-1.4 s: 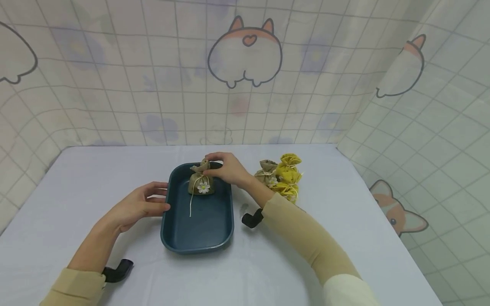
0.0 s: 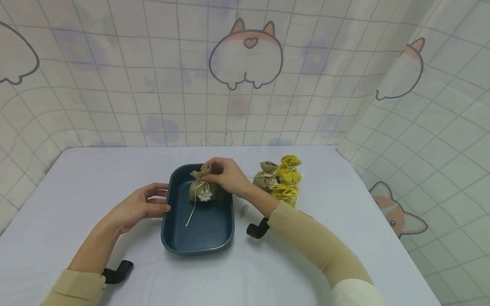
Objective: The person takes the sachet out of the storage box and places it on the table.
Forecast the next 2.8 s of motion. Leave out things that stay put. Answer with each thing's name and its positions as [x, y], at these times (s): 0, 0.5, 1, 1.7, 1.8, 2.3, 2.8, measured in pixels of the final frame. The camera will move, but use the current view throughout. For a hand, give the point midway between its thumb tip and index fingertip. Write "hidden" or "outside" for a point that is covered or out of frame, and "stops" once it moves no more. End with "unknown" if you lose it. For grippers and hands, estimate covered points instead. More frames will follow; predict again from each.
brown burlap sachet with white daisy: [203, 188] [208, 182] [224, 175] [251, 183] [254, 185] [257, 191] [253, 194]
right hand: [203, 174] [210, 167] [227, 162] [252, 169] [254, 170] [258, 177] [256, 181]

